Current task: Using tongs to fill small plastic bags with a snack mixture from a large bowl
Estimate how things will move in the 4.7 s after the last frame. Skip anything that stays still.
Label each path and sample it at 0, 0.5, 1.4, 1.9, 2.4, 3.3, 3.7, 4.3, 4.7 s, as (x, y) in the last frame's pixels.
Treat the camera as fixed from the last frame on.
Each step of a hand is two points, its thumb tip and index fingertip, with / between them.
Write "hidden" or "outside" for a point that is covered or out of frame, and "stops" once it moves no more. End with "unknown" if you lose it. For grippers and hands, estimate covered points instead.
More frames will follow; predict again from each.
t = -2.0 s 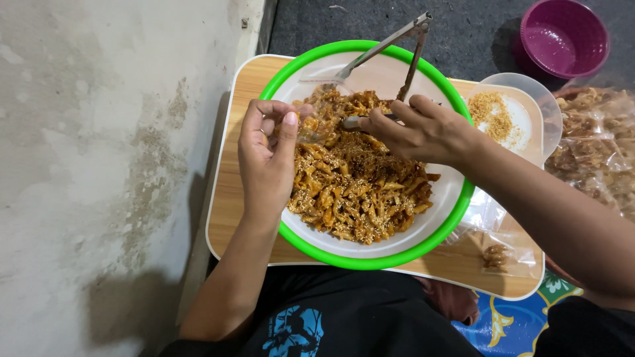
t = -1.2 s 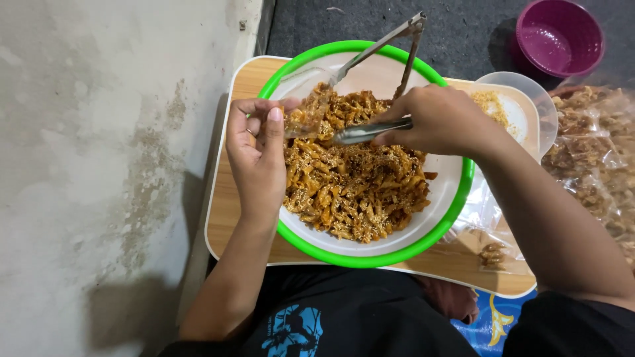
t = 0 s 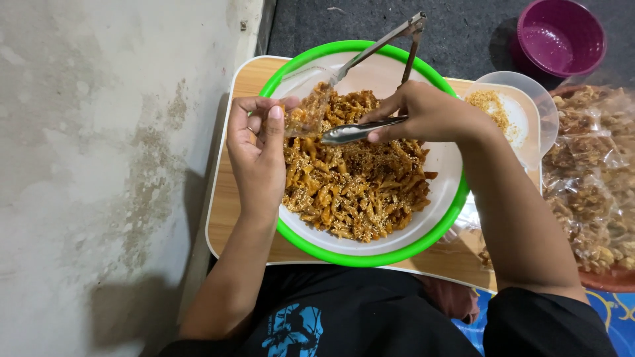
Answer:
metal tongs: (375, 127) (431, 77) (407, 100) (419, 98) (409, 109) (398, 119) (391, 119) (359, 125) (340, 133)
small plastic bag of snacks: (306, 109) (322, 113) (330, 118) (338, 122) (351, 131) (348, 143) (342, 143) (298, 115) (296, 116)
left hand: (277, 109)/(277, 108) (298, 114)/(297, 107) (314, 122)/(322, 102) (320, 127)/(329, 107) (333, 136)/(345, 120) (335, 136)/(347, 126) (333, 136)/(333, 131) (265, 109)/(268, 106) (266, 108)/(269, 107)
right hand: (370, 141)/(361, 122) (423, 100)/(417, 58) (399, 116)/(394, 88) (427, 106)/(418, 86) (438, 86)/(420, 98) (427, 118)/(395, 105) (419, 115)/(390, 103) (374, 112)/(350, 107) (353, 121)/(337, 123)

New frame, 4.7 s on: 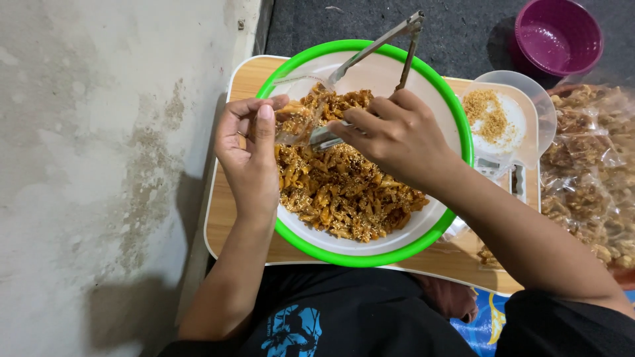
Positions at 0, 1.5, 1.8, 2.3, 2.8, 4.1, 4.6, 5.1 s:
metal tongs: (339, 132) (397, 109) (405, 99) (406, 101) (386, 116) (425, 92) (397, 137) (433, 180)
small plastic bag of snacks: (296, 115) (338, 132) (335, 134) (334, 134) (332, 138) (305, 112) (307, 117) (334, 123)
left hand: (266, 108)/(268, 107) (321, 127)/(323, 125) (317, 125)/(321, 124) (314, 122)/(316, 123) (312, 121)/(314, 123) (272, 107)/(274, 109) (272, 104)/(276, 106) (306, 121)/(309, 119)
right hand: (353, 120)/(337, 122) (418, 110)/(397, 93) (418, 104)/(416, 84) (416, 110)/(413, 87) (397, 124)/(389, 102) (426, 108)/(417, 86) (406, 163)/(398, 118) (431, 212)/(425, 150)

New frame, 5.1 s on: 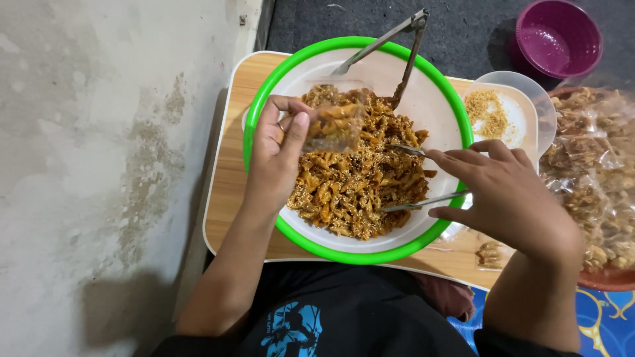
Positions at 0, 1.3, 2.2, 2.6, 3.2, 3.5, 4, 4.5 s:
small plastic bag of snacks: (333, 121) (356, 131) (330, 121) (350, 127) (356, 142) (356, 150) (360, 156) (372, 159)
left hand: (306, 119)/(309, 117) (325, 128)/(333, 125) (301, 118)/(306, 113) (325, 129)/(341, 115) (340, 142)/(358, 121) (341, 158)/(358, 129) (342, 161)/(361, 131) (350, 150)/(369, 135)
right hand: (430, 211)/(423, 149) (403, 121)/(391, 114) (428, 145)/(430, 138) (423, 150)/(422, 133) (374, 132)/(380, 127) (369, 124)/(369, 120) (374, 120)/(377, 124) (415, 108)/(413, 115)

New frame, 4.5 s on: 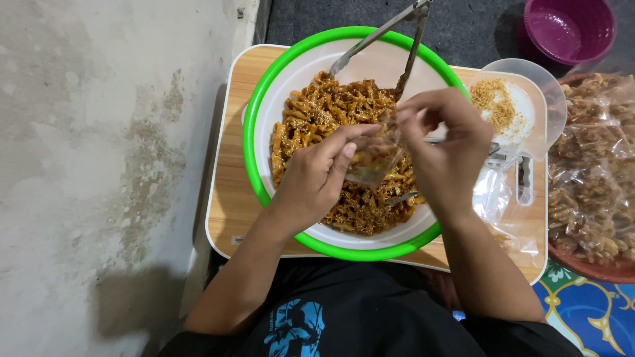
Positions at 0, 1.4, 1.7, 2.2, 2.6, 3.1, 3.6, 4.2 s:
small plastic bag of snacks: (375, 154) (384, 145) (386, 169) (374, 147) (370, 129) (379, 139) (379, 136) (391, 128)
left hand: (352, 145)/(371, 128) (366, 127)/(365, 86) (377, 135)/(399, 123) (357, 112)/(361, 115) (343, 111)/(349, 111) (356, 135)/(347, 132) (357, 128)/(352, 133) (361, 135)/(359, 141)
right hand: (420, 100)/(417, 107) (408, 151)/(380, 121) (396, 161)/(374, 143) (472, 116)/(429, 122) (394, 136)/(402, 133) (407, 131)/(405, 118) (417, 133)/(414, 140) (438, 132)/(433, 149)

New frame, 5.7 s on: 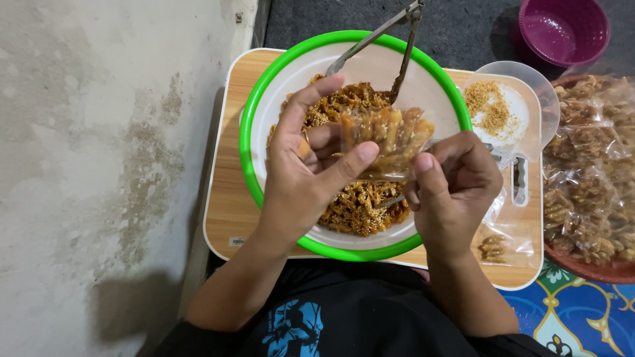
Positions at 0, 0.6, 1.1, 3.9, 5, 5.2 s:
small plastic bag of snacks: (387, 142) (389, 145) (374, 143) hidden hidden hidden
left hand: (372, 149)/(344, 81) (373, 161)/(380, 136) (358, 138)/(356, 101) (312, 121)/(319, 112) stops
right hand: (421, 156)/(432, 164) (454, 129)/(405, 129) (385, 152)/(391, 135) outside (483, 196)/(492, 187) (479, 207)/(482, 190)

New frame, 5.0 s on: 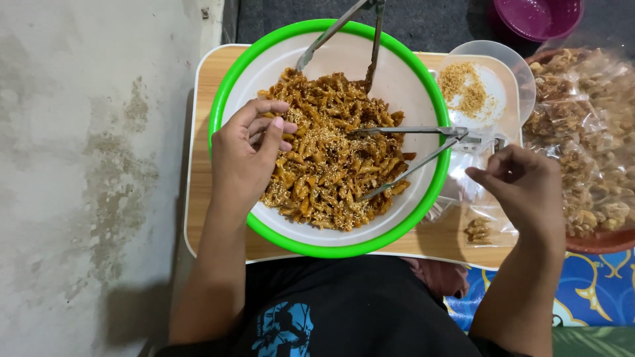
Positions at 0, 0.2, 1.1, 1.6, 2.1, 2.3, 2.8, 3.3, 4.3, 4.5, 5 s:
stack of empty plastic bags: (462, 178) (462, 178) (479, 173) (476, 172) (472, 191) (482, 207) (481, 216) (583, 245) (469, 182) (469, 182) hidden
empty clear plastic bag: hidden hidden hidden hidden hidden hidden hidden hidden (478, 146) (510, 165) (347, 182)
left hand: (281, 119)/(288, 108) (280, 121)/(288, 108) (282, 120)/(288, 110) (283, 121)/(290, 110) (398, 220)/(416, 197) (445, 225)/(480, 181) (418, 213)/(452, 195) (410, 219)/(450, 201) (323, 138)/(325, 120) (323, 141)/(322, 123) (357, 171)/(363, 138)
right hand: (466, 181)/(474, 171) (462, 192)/(464, 175) (525, 169)/(530, 166) (463, 174)/(475, 164) (501, 179)/(508, 177) (504, 197)/(511, 194) (536, 190)/(541, 184) (560, 198)/(564, 203) (501, 154)/(507, 149) (544, 156)/(548, 145) (378, 162)/(379, 143)

